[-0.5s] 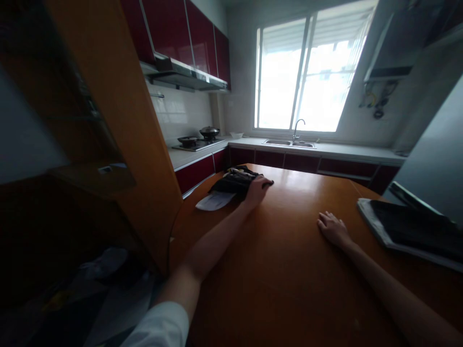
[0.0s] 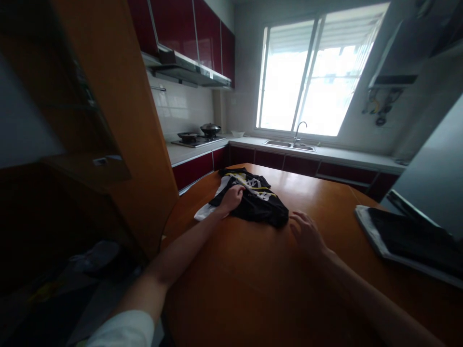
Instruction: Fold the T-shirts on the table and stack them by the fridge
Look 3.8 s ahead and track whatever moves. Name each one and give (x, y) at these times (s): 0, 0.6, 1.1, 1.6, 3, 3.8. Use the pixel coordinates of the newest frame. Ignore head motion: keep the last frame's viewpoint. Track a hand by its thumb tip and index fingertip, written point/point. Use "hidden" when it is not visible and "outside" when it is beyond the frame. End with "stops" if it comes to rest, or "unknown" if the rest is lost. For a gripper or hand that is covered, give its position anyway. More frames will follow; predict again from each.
black T-shirt with LIFE print: (252, 199) (264, 204) (307, 236) (307, 238) (290, 191) (279, 198)
crumpled white T-shirt: (216, 200) (219, 204) (215, 192) (216, 185) (230, 190) (230, 190)
left hand: (243, 191)/(247, 189) (231, 195)/(231, 190) (213, 192)/(211, 191) (231, 186)/(231, 182) (267, 148)/(263, 141) (243, 201)/(243, 201)
right hand: (293, 224)/(288, 217) (297, 226)/(294, 228) (368, 274)/(363, 274) (364, 282)/(356, 278) (364, 149)/(359, 156) (302, 232)/(301, 227)

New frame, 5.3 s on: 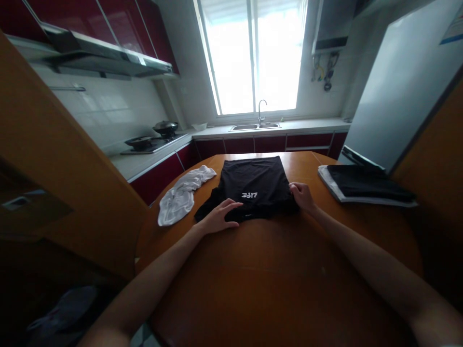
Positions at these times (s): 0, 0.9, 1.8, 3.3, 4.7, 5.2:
black T-shirt with LIFE print: (252, 188) (253, 189) (256, 190) (255, 191) (262, 214) (260, 221)
left hand: (238, 225)/(242, 205) (236, 225)/(237, 223) (227, 206)/(228, 201) (245, 233)/(248, 236) (222, 181)/(222, 181) (235, 170)/(231, 169)
right hand: (290, 185)/(295, 194) (293, 203)/(290, 201) (311, 194)/(307, 187) (278, 235)/(277, 235) (297, 179)/(300, 180) unknown

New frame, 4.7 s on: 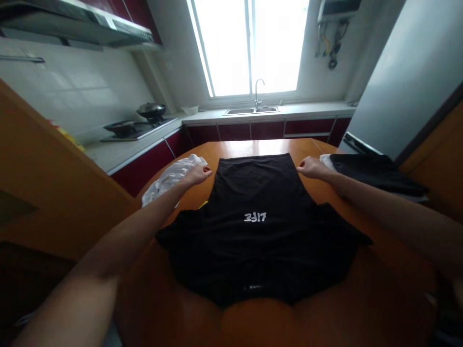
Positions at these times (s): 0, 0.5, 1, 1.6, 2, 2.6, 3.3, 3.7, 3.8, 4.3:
black T-shirt with LIFE print: (257, 207) (255, 213) (255, 205) (255, 200) stops
left hand: (212, 173)/(212, 173) (228, 159)/(223, 158) (224, 148)/(218, 145) (224, 150)/(220, 146) (240, 160)/(239, 155) (245, 157)/(242, 153) (257, 183)/(259, 174) (258, 192)/(261, 180) (256, 201)/(259, 187) (224, 209)/(223, 197)

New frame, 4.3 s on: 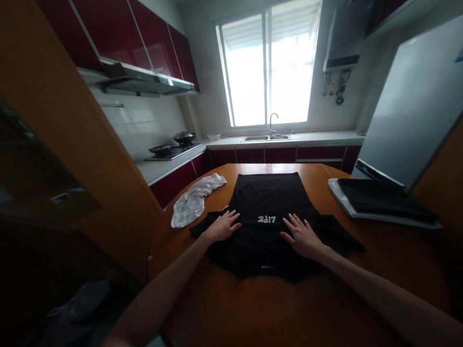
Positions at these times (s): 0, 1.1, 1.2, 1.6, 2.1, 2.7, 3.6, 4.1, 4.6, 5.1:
left hand: (240, 220)/(240, 211) (240, 191)/(240, 186) (248, 186)/(245, 182) (256, 187)/(246, 183) (256, 182)/(247, 179) (256, 181)/(248, 178) (239, 196)/(235, 188) (214, 222)/(209, 215) (208, 223)/(205, 222) (215, 218)/(214, 212)
right hand: (281, 232)/(283, 218) (285, 227)/(287, 216) (285, 227)/(287, 216) (284, 228)/(284, 217) (284, 226)/(285, 216) (289, 223)/(294, 213) (290, 225)/(293, 213) stops

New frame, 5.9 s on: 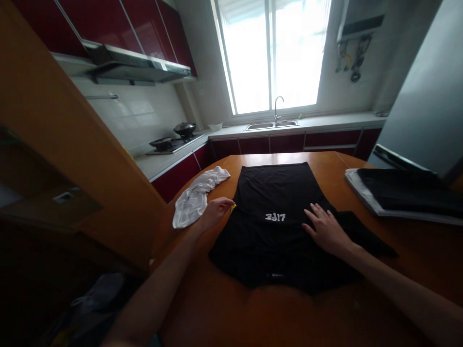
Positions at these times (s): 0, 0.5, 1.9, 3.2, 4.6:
left hand: (233, 205)/(235, 206) (246, 219)/(249, 206) (250, 218)/(254, 213) (234, 236)/(229, 241) (245, 252)/(241, 245)
right hand: (305, 224)/(305, 211) (298, 227)/(293, 217) (298, 228)/(293, 220) (300, 227)/(298, 218) (301, 229)/(297, 218)

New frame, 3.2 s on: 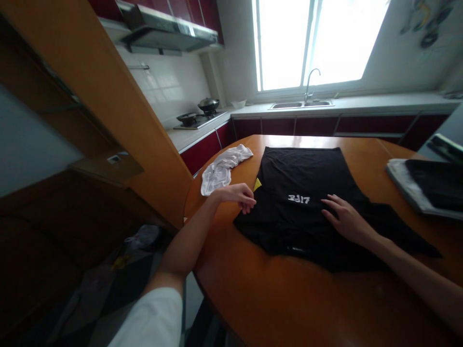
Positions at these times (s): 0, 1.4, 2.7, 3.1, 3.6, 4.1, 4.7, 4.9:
left hand: (258, 207)/(251, 211) (267, 222)/(262, 216) (274, 199)/(277, 195) (274, 189)/(275, 187) (270, 188)/(271, 188) (269, 187)/(270, 183) (269, 185)/(270, 183) (268, 185)/(267, 180)
right hand: (323, 210)/(321, 202) (324, 211)/(320, 201) (324, 211)/(321, 201) (324, 211)/(321, 201) (318, 210)/(310, 201) (279, 209)/(276, 212) (281, 214)/(277, 217) (281, 216)/(279, 219)

